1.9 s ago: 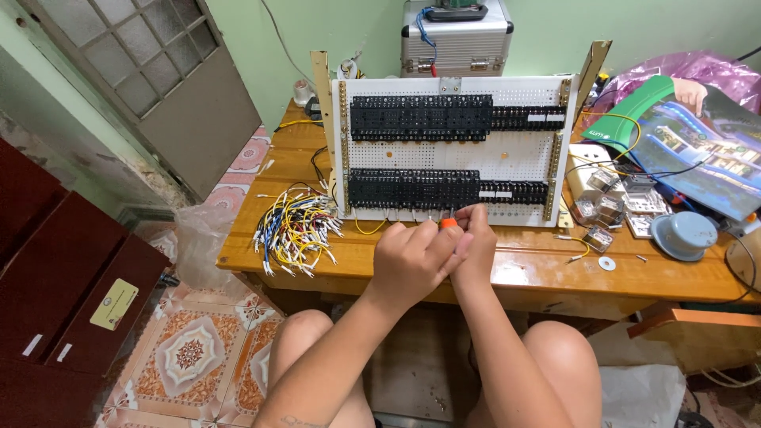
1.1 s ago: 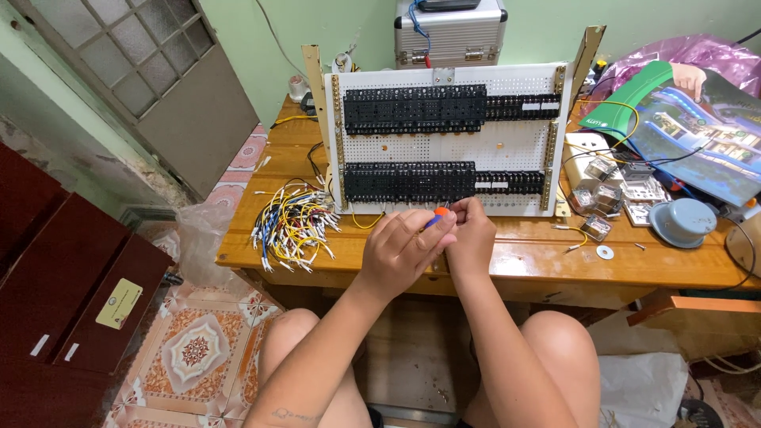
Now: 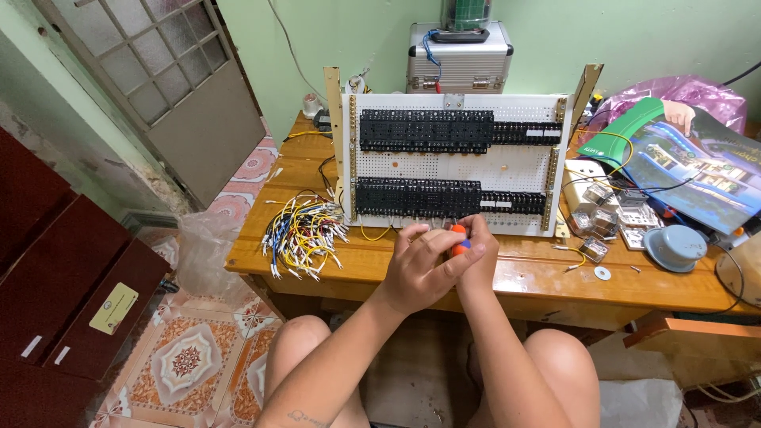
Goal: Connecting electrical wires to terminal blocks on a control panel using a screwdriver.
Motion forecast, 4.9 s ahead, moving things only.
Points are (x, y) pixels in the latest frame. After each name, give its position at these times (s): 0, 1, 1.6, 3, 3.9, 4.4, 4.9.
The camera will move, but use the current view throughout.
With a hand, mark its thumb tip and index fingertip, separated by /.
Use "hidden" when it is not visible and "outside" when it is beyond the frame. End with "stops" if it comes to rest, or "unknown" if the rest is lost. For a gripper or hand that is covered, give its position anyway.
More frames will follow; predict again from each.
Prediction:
orange and blue screwdriver: (459, 237) (462, 245) (460, 238) (460, 233) (381, 197) (386, 216) (388, 218)
short yellow wire with white ferrules: hidden hidden hidden hidden (428, 242) (413, 229) (412, 231)
left hand: (460, 256)/(479, 251) (467, 269)/(490, 254) (465, 260)/(484, 253) (470, 255)/(479, 239) (379, 212)/(381, 200) (390, 226)/(394, 212) (394, 231)/(400, 220)
right hand: (450, 236)/(458, 230) (452, 232)/(456, 231) (445, 233)/(458, 231) (453, 232)/(459, 230) (436, 249)/(440, 245) (412, 233)/(417, 235) (406, 230)/(411, 234)

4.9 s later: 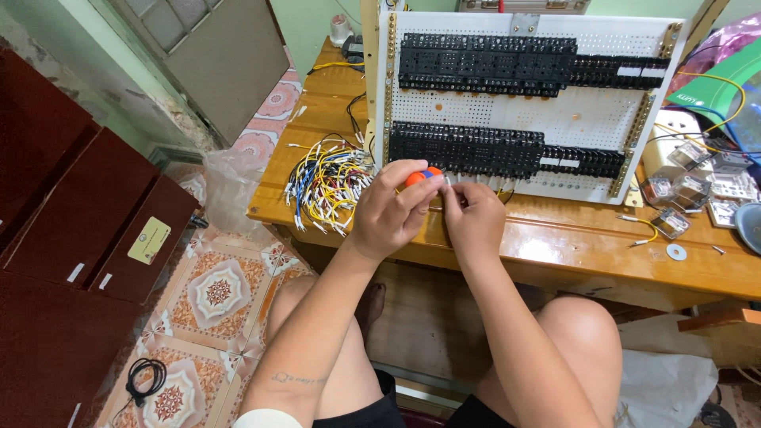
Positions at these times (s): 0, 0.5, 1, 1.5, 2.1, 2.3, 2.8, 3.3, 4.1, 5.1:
orange and blue screwdriver: (428, 176) (433, 186) (434, 191) (432, 185) (437, 198) (439, 195) (437, 193) (436, 190) (429, 183) (443, 184)
left hand: (434, 192)/(443, 180) (455, 215)/(459, 186) (445, 203)/(446, 184) (448, 204)/(452, 184) (448, 195)/(448, 176) (449, 196)/(452, 167) (446, 197)/(454, 166) (447, 204)/(468, 196) (443, 203)/(456, 177) (451, 205)/(480, 177)

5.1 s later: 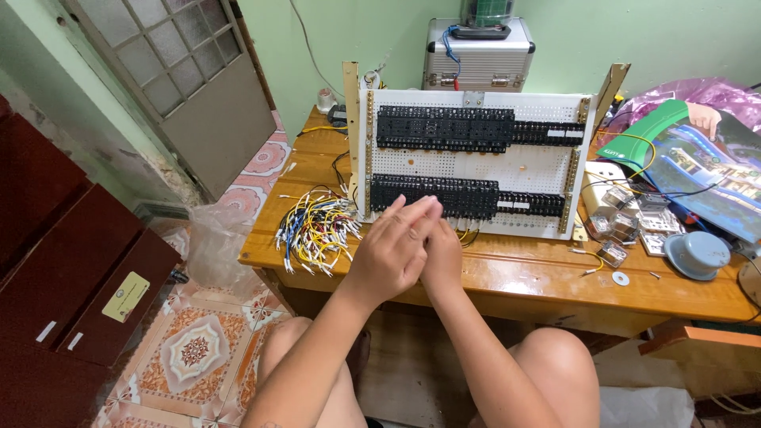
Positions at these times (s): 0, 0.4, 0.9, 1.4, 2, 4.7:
orange and blue screwdriver: (417, 219) (421, 219) (413, 227) (416, 230) (423, 245) (428, 252)
left hand: (424, 237)/(446, 211) (420, 242)/(443, 212) (420, 241)/(440, 229) (419, 243)/(442, 230) (421, 255)/(456, 260) (421, 260)/(418, 249)
right hand: (410, 233)/(414, 234) (412, 232)/(416, 226) (414, 232)/(416, 230) (412, 237)/(417, 233) (416, 234)/(420, 230) (751, 353)/(757, 357)

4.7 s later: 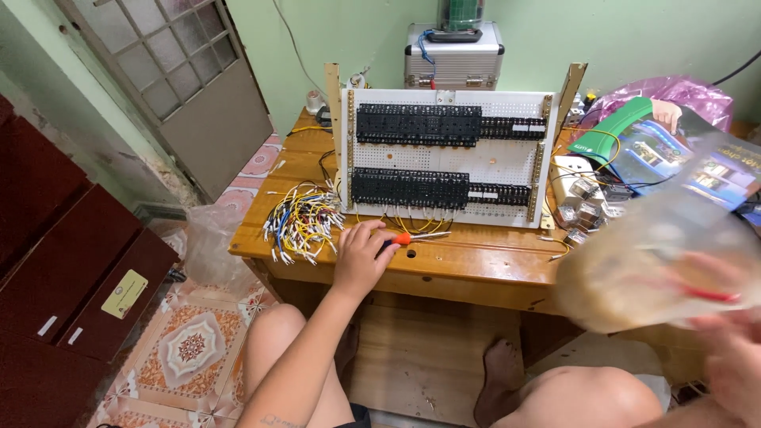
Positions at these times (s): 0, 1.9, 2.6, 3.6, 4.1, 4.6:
clear plastic jug of iced coffee with straw: (660, 256) (444, 348) (423, 311) (447, 312) (439, 316) (470, 344)
left hand: (397, 246)/(394, 236) (437, 370)/(470, 369) unknown
right hand: (671, 313)/(676, 316) (506, 382)/(514, 372) (534, 386)/(541, 381) (522, 365)/(549, 365) (508, 353)/(531, 355) (513, 356)/(532, 358)

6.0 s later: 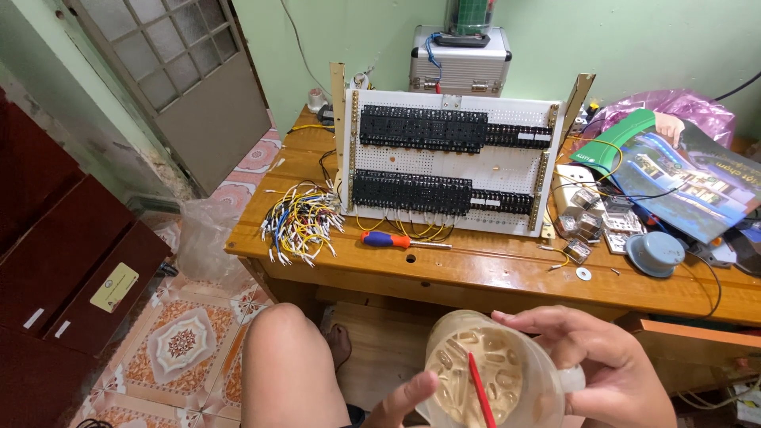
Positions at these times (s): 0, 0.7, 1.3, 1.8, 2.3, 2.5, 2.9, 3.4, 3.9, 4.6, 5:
orange and blue screwdriver: (400, 241) (409, 247) (401, 245) (360, 215) (297, 203) (300, 209) (293, 202) (288, 195) (304, 193) (439, 273) (410, 243)
clear plastic jug of iced coffee with straw: (487, 376) outside outside (698, 269) stops
short yellow wire with white ferrules: hidden hidden hidden hidden hidden hidden hidden hidden (302, 156) (474, 230) (510, 220)
left hand: outside/(419, 373) (408, 258)/(410, 248) (387, 252)/(395, 238) (348, 227)/(335, 214) (311, 204)/(301, 194) (306, 210)/(300, 211) (303, 202)/(301, 201) (297, 196)/(295, 185) (318, 183)/(317, 174) (457, 270)/(457, 267) (420, 251)/(430, 227)
right hand: (535, 391)/(559, 392) outside outside outside/(738, 325) (556, 225)/(563, 227) (524, 217)/(526, 216) (482, 210)/(486, 210) (484, 210)/(488, 210) (481, 213)/(484, 209) (490, 216)/(472, 214) (517, 208)/(504, 200)

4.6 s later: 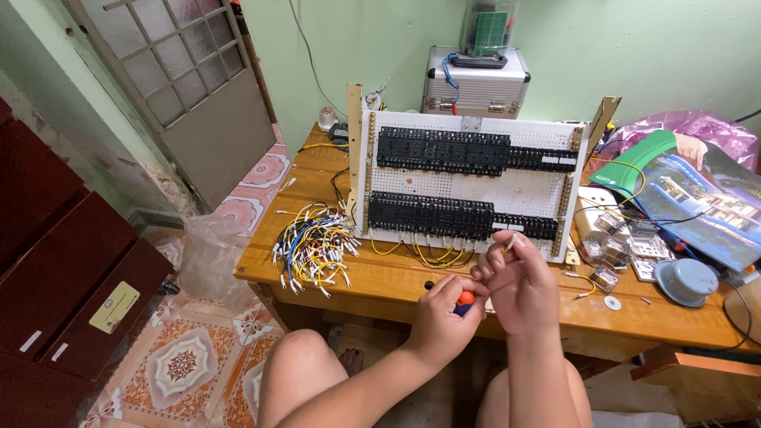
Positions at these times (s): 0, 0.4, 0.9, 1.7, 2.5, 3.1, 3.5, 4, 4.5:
orange and blue screwdriver: (464, 302) (434, 271) (326, 216) (348, 235) (354, 242) (348, 237) (340, 235) (337, 236) (334, 239)
short yellow wire with white ferrules: (499, 256) (538, 246) (468, 271) (379, 250) (429, 286) (376, 246) stops
left hand: (481, 298)/(482, 295) (443, 278)/(454, 254) (319, 211)/(294, 212) (360, 239)/(349, 243) (361, 249)/(355, 247) (347, 242)/(351, 230) (337, 239)/(340, 228) (337, 237)/(340, 227) (347, 246)/(353, 237)
right hand: (516, 241)/(497, 239) (546, 234)/(532, 225) (464, 235)/(459, 230) (379, 249)/(380, 241) (400, 236)/(391, 236) (378, 249)/(379, 245) (378, 245)/(381, 242) stops

